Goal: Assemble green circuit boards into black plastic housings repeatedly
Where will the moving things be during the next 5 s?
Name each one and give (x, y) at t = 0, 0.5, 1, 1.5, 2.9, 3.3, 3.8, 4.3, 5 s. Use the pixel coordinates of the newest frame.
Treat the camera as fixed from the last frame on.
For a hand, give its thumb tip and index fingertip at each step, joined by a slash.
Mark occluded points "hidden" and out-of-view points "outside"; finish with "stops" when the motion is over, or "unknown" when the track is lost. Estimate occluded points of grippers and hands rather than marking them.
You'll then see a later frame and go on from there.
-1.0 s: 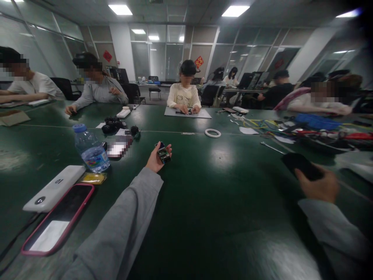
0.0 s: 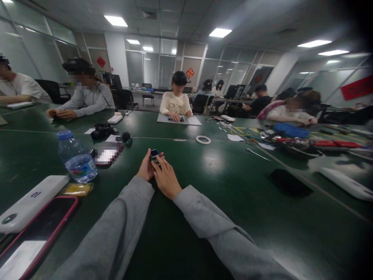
green circuit board with small screen: (156, 158) (164, 158) (169, 157) (176, 155) (175, 161) (174, 161) (172, 161) (171, 160) (175, 159)
left hand: (151, 150)/(163, 154) (153, 150)/(161, 152) (158, 151)/(165, 151) (159, 152)/(164, 150) (166, 158)/(166, 152) stops
right hand: (157, 173)/(152, 162) (162, 167)/(166, 155) (168, 162)/(174, 154) (173, 157)/(177, 153) (177, 155)/(172, 158) (176, 156)/(171, 160) (174, 159)/(172, 158) (173, 162)/(171, 155) (178, 159)/(176, 155)

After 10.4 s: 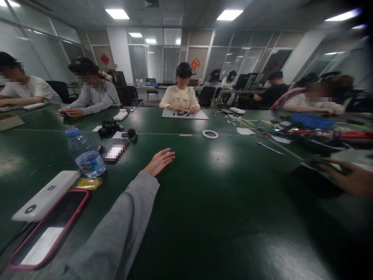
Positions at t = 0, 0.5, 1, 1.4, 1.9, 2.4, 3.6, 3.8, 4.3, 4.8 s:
green circuit board with small screen: hidden (322, 170) (295, 166) (172, 163) (175, 160) (178, 159) (176, 163) stops
black plastic housing: (315, 182) (315, 182) (292, 172) (173, 169) (176, 164) (180, 162) (178, 162) (178, 160) (176, 155) (177, 153)
left hand: (169, 154)/(170, 149) (169, 154)/(170, 149) (170, 153)/(170, 149) (163, 147)/(169, 148) (168, 150)/(169, 149) (173, 158)/(171, 150) (171, 156)/(172, 149) (172, 155)/(172, 148) stops

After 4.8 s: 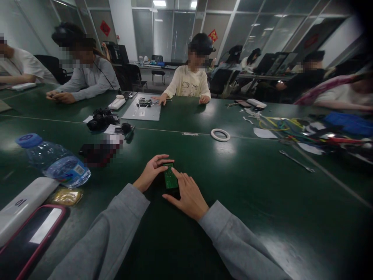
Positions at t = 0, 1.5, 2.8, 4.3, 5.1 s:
green circuit board with small screen: (171, 177) (174, 164) (171, 161) (167, 160) (164, 160)
black plastic housing: (171, 180) (173, 166) (170, 162) (167, 161) (164, 162)
right hand: (164, 195)/(172, 169) (170, 174)/(182, 160) (174, 171)/(177, 162) (170, 173)/(173, 160) (168, 174)/(171, 161)

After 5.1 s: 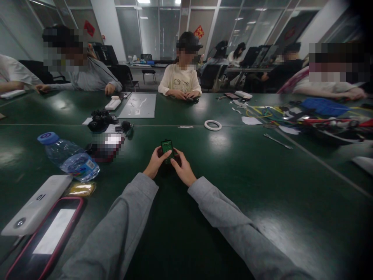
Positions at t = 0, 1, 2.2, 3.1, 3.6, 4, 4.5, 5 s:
green circuit board with small screen: (167, 149) (166, 154) hidden (168, 156) (168, 156) (168, 156) (162, 156) (162, 155)
black plastic housing: (167, 151) (166, 155) (166, 156) (185, 148) (184, 151) (183, 151) stops
left hand: (169, 152)/(166, 146) (165, 148)/(163, 145) (147, 150)/(150, 148) (150, 155)/(149, 156) stops
right hand: (172, 160)/(173, 149) (171, 161)/(172, 150) (165, 168)/(164, 158) (184, 154)/(194, 145) (184, 156)/(191, 147) (183, 157)/(191, 145) (172, 161)/(183, 146) (163, 170)/(168, 163)

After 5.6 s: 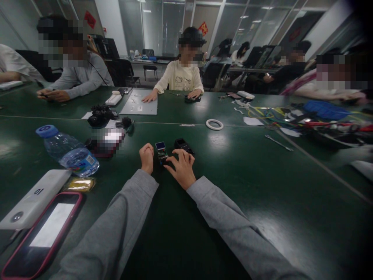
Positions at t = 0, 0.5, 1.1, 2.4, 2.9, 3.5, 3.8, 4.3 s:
right hand: (166, 165)/(168, 161) (166, 164)/(169, 159) (167, 163)/(170, 158) (184, 152)/(187, 147) (176, 156)/(183, 145) (174, 158)/(174, 151) (185, 154)/(187, 148) unknown

